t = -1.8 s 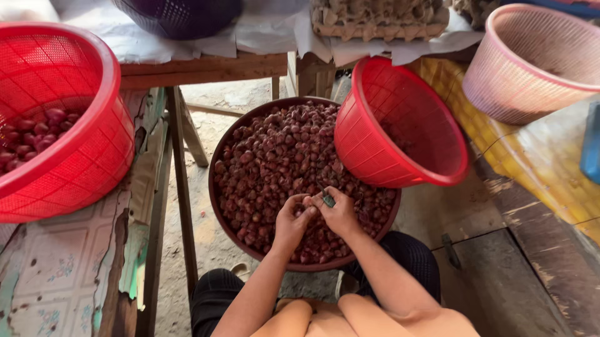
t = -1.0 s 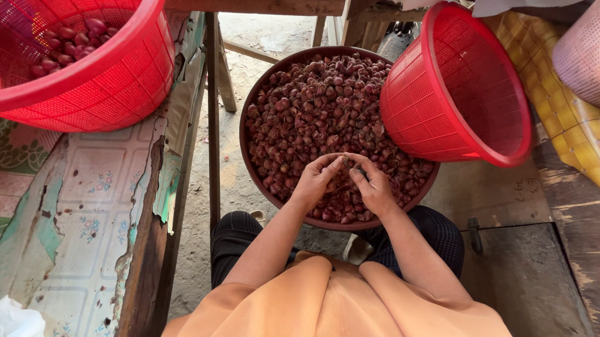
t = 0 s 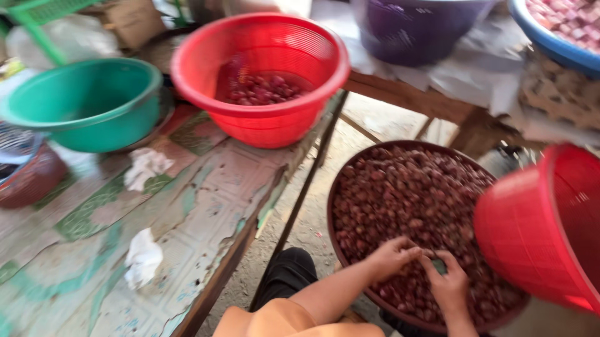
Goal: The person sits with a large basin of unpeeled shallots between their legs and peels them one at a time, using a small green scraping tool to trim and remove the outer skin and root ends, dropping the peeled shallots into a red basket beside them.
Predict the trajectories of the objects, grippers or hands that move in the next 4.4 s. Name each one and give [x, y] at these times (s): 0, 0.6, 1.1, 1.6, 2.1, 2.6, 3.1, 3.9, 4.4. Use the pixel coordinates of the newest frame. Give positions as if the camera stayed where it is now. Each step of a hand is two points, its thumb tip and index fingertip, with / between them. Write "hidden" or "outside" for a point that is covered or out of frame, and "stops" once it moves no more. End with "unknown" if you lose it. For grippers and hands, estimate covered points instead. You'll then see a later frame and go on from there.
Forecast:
small green scraping tool: [436, 263] [451, 255] [448, 254] [448, 257] [435, 259] [443, 259] [441, 265] [435, 265] [431, 266]
small red shallot: hidden hidden hidden hidden [423, 247] [419, 248] [417, 254] [411, 253] [414, 249]
left hand: [421, 247]/[421, 250] [429, 247]/[421, 245] [432, 243]/[424, 245] [431, 241]/[431, 243] [421, 237]/[420, 240] [427, 255]/[425, 243] [421, 265]/[420, 249] [411, 257]/[414, 248] [414, 255]/[408, 246]
right hand: [422, 255]/[425, 250] [430, 234]/[427, 239] [421, 230]/[421, 233] [425, 235]/[427, 236] [416, 244]/[420, 239] [432, 250]/[430, 249] [429, 254]/[426, 249] [429, 259]/[422, 246] [427, 260]/[426, 244]

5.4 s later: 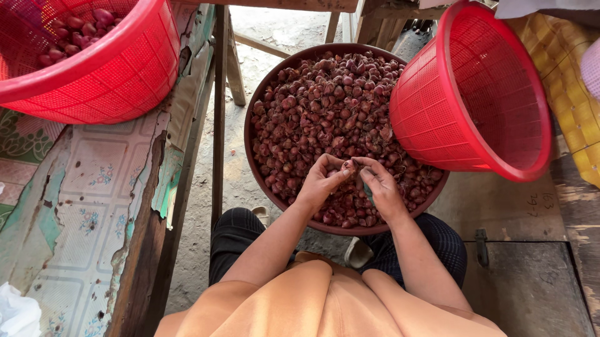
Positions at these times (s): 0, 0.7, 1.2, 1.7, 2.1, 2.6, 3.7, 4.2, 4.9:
small green scraping tool: [367, 187] hidden hidden hidden hidden [370, 194] [386, 175] [363, 183] [389, 154]
small red shallot: [349, 167] [343, 166] [340, 165] [365, 163] [358, 164] [356, 166] [358, 173] hidden hidden
left hand: [346, 169]/[343, 164] [340, 169]/[341, 167] [334, 163]/[333, 160] [350, 168]/[352, 161] [352, 167]/[351, 160] [347, 168]/[351, 159] [349, 171]/[356, 166] [338, 150]/[336, 150] [288, 129]/[286, 121]
right hand: [364, 169]/[354, 160] [352, 173]/[345, 164] [350, 174]/[347, 161] [372, 169]/[369, 160] [369, 173]/[364, 161] [367, 176]/[362, 162] [374, 170]/[376, 167] [357, 163]/[350, 156] [373, 153]/[376, 151]

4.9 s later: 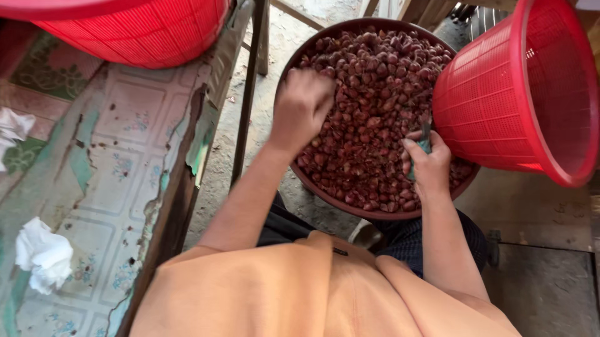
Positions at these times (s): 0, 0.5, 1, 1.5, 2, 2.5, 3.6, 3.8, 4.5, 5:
small green scraping tool: [424, 142] [377, 163] [376, 176] [370, 166] [374, 175] [388, 165] [396, 160] [386, 168] [431, 151] [403, 152]
small red shallot: hidden [346, 152] [355, 156] [356, 160] [361, 160] [364, 161] [363, 163] [364, 165] hidden hidden
left hand: [324, 102]/[324, 93] [341, 153]/[341, 148] [350, 156]/[352, 150] [353, 157]/[350, 157] [359, 167]/[358, 161] [362, 160]/[365, 150] [358, 159]/[362, 152] [360, 160]/[362, 157] [372, 150]/[374, 144] [386, 148]/[382, 147]
right hand: [407, 139]/[411, 137] [361, 163]/[365, 152] [373, 158]/[370, 146] [363, 165]/[362, 155] [371, 161]/[370, 156] [370, 162]/[375, 160] [380, 155]/[386, 147] [371, 161]/[376, 160] [418, 139]/[428, 136] [388, 139]/[389, 140]

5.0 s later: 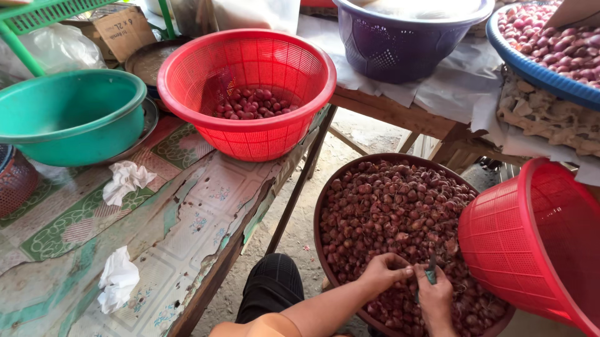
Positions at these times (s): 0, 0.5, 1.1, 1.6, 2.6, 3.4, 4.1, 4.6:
small green scraping tool: [430, 273] [415, 276] [419, 282] [420, 279] [427, 279] [404, 286] [411, 276] [416, 273]
small red shallot: [412, 271] [399, 265] [402, 271] [401, 276] hidden hidden hidden hidden
left hand: [413, 266]/[410, 264] [399, 266]/[397, 263] [396, 271]/[396, 269] [396, 274]/[394, 272] [382, 262]/[385, 260] [365, 280]/[370, 275] [395, 273]/[394, 271] [392, 268]/[391, 266]
right hand: [416, 257]/[417, 258] [408, 273]/[408, 262] [406, 273]/[406, 269] [405, 271]/[404, 273] [408, 275]/[416, 267] [391, 282]/[396, 274] [396, 263]/[398, 266] [399, 262]/[398, 263]

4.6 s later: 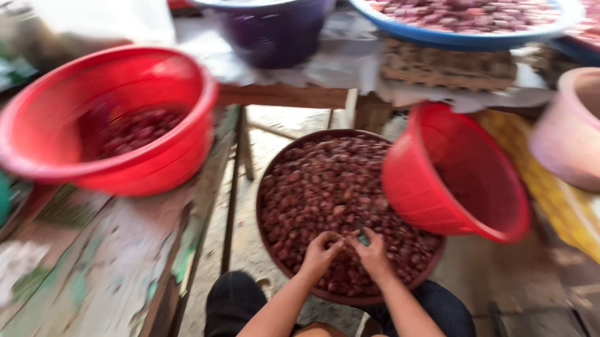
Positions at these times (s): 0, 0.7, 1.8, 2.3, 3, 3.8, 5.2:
right hand: [346, 233]/[346, 234] [346, 231]/[345, 228] [353, 243]/[352, 232] [358, 243]/[355, 243] [351, 243]/[354, 242] [349, 244]/[349, 240] [355, 237]/[355, 238]

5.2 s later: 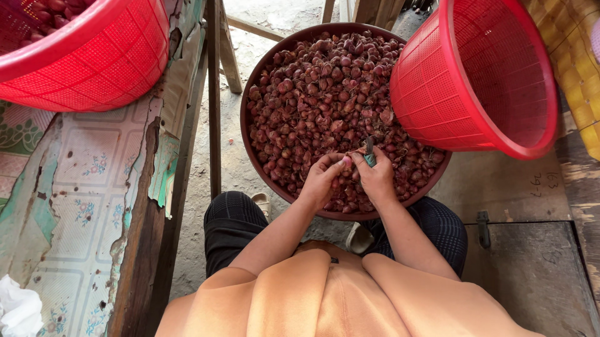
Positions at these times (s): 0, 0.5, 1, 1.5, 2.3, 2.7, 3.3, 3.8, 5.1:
small green scraping tool: [369, 156] [374, 155] [366, 174] [359, 159] [367, 157] [378, 157] [283, 156] [302, 162] [303, 168]
left hand: [342, 161]/[346, 158] [333, 157]/[337, 155] [335, 159]/[334, 157] [345, 159]/[343, 157] [265, 71]/[277, 82] [247, 44]/[246, 31] [295, 152]/[294, 153] [318, 161]/[317, 158] [318, 169]/[317, 165]
right hand: [353, 155]/[353, 155] [359, 152]/[360, 155] [360, 157]/[349, 147] [354, 160]/[348, 152] [354, 160]/[356, 152] [367, 160]/[374, 152] [312, 173]/[312, 144] [349, 129]/[353, 134] [379, 173]/[378, 170]

